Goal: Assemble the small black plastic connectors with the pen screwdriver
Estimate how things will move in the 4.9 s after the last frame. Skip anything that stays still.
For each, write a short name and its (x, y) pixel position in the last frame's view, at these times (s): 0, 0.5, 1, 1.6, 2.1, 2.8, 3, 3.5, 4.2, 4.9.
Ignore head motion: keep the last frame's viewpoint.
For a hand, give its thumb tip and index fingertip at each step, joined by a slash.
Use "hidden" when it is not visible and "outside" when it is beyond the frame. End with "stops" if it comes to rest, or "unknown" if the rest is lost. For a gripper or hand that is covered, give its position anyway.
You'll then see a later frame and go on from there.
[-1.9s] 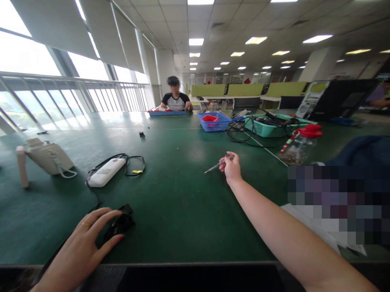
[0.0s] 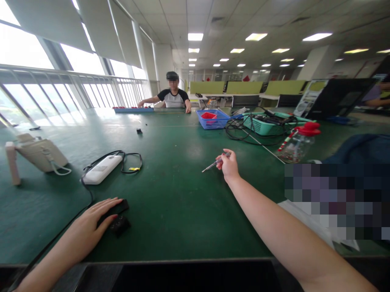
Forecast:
black plastic connector frame: (117, 209) (115, 218) (126, 213) (128, 214) (129, 214) (156, 211) (192, 188) (200, 172) stops
black plastic socket block: (121, 225) (121, 225) (129, 218) (131, 217) (132, 218) (159, 212) (194, 190) (202, 173) (196, 171) (196, 171)
left hand: (116, 212)/(121, 199) (108, 238)/(113, 213) (117, 225)/(127, 205) (121, 221)/(134, 206) (123, 219)/(137, 206) (153, 214)/(163, 202) (190, 191)/(196, 180) (201, 176)/(203, 168) (201, 176)/(198, 168) (201, 176)/(199, 168)
right hand: (222, 152)/(224, 150) (221, 152)/(224, 150) (221, 151)/(224, 150) (221, 152)/(224, 150) (221, 152)/(223, 150) (220, 151)/(223, 148) (214, 153)/(217, 145) (215, 151)/(216, 150) (217, 150)/(221, 149) (220, 148)/(224, 147)

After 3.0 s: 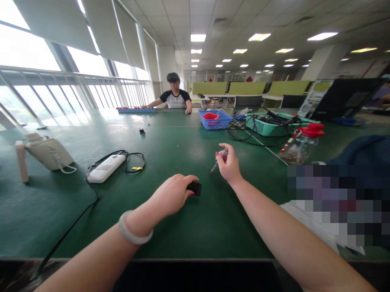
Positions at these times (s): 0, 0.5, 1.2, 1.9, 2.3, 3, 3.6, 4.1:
black plastic connector frame: (194, 188) (202, 172) stops
black plastic socket block: (196, 190) (203, 173) (198, 172) stops
left hand: (191, 191)/(198, 180) (203, 176)/(205, 169) (203, 176)/(200, 168) stops

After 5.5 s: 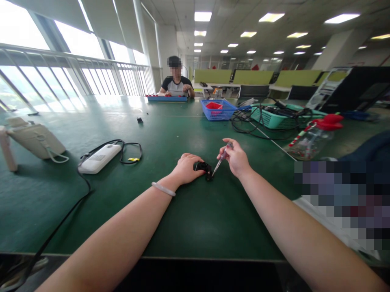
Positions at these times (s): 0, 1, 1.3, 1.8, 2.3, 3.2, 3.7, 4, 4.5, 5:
clear pen screwdriver: (221, 160) (219, 152) (217, 155) (214, 157) (207, 158) (231, 146) (236, 153) (225, 154) (238, 153) (239, 153)
black plastic connector frame: (202, 166) (202, 167) (202, 167) (201, 166) (201, 165) (200, 157) (192, 166) (190, 168) (187, 170) (166, 179)
black plastic socket block: (200, 166) (200, 167) (200, 167) (201, 167) (201, 167) (120, 224) stops
small black insert with metal pins: (209, 176) (217, 168) (217, 168) (217, 168) (217, 168) (217, 168) (218, 168) (215, 171) (215, 172) (194, 218)
left hand: (204, 172)/(204, 163) (203, 172)/(205, 162) (203, 173)/(205, 161) (203, 173)/(205, 162) (203, 173)/(203, 162) (197, 161)/(202, 152) (190, 168)/(194, 163) (200, 170)/(202, 155) (224, 177)/(219, 165) (194, 224)/(202, 216)
right hand: (225, 145)/(224, 141) (220, 145)/(223, 139) (216, 148)/(218, 143) (212, 153)/(211, 148) (205, 158)/(204, 154) (240, 139)/(244, 133) (245, 141)/(249, 137) (228, 142)/(233, 137) (249, 141)/(253, 140) (248, 141)/(253, 141)

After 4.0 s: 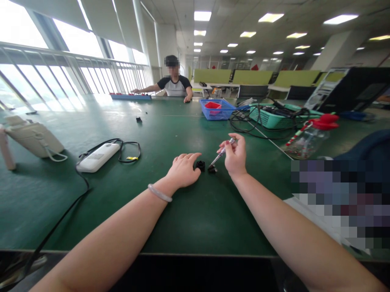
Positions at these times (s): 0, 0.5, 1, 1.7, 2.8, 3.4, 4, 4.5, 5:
clear pen screwdriver: (222, 152) (235, 152) (236, 152) (233, 153) stops
black plastic connector frame: (188, 166) (185, 168) (164, 177) (112, 198) (119, 198) (119, 198) (119, 198) (117, 199) (118, 192)
small black insert with metal pins: (212, 170) (212, 171) (192, 215) (113, 200) (118, 204) (118, 207) (117, 209) hidden hidden
left hand: (198, 168)/(200, 154) (221, 175)/(216, 163) (191, 221)/(199, 213) (112, 206)/(121, 190) (114, 206)/(120, 197) (116, 211)/(119, 209) (112, 211)/(118, 205) (108, 207)/(113, 196) (114, 195)/(118, 183)
right hand: (226, 141)/(230, 136) (246, 140)/(250, 139) (245, 140)/(250, 140) (242, 141)/(246, 138) (239, 142)/(243, 138) (238, 142)/(242, 139) stops

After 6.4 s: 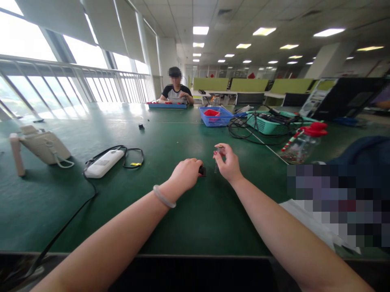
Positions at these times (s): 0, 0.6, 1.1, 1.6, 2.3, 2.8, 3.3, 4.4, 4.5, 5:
clear pen screwdriver: (217, 159) (214, 156) (214, 156) (217, 154) (217, 158) (218, 160) (214, 157) (202, 162) (205, 161) (209, 159)
small black insert with metal pins: hidden hidden (206, 172) (205, 172) (205, 172) (204, 175) (209, 184) stops
right hand: (214, 153)/(215, 147) (215, 152)/(217, 149) (215, 152)/(217, 147) (218, 146)/(222, 146) (219, 150)/(223, 150) (221, 150)/(224, 150) (213, 151)/(216, 146) (199, 165)/(198, 160) (201, 163)/(201, 157) (205, 159)/(207, 154)

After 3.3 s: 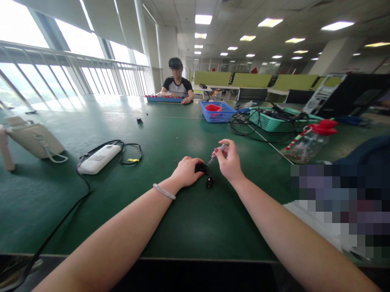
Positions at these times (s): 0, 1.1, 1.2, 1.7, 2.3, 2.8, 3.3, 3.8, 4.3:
clear pen screwdriver: (216, 155) (205, 160) (207, 159) (212, 156) (229, 153) (229, 152) (228, 154) stops
black plastic connector frame: (201, 168) (198, 168) (199, 168) (201, 166) (188, 167) hidden hidden hidden (110, 211)
black plastic socket block: (200, 168) (199, 169) (199, 168) (201, 168) (122, 210) stops
small black insert with metal pins: (210, 182) (210, 182) (210, 182) (210, 182) (210, 182) (208, 181) (174, 213) (137, 207) (92, 200)
left hand: (202, 173)/(204, 163) (200, 173)/(201, 167) (201, 173)/(202, 166) (201, 171)/(204, 161) (184, 169)/(191, 162) (217, 188)/(217, 173) (177, 223)/(185, 215) (116, 226)/(132, 218) (98, 196)/(99, 188)
right hand: (215, 148)/(220, 143) (200, 163)/(200, 157) (203, 161)/(204, 155) (207, 156)/(209, 151) (234, 145)/(238, 143) stops

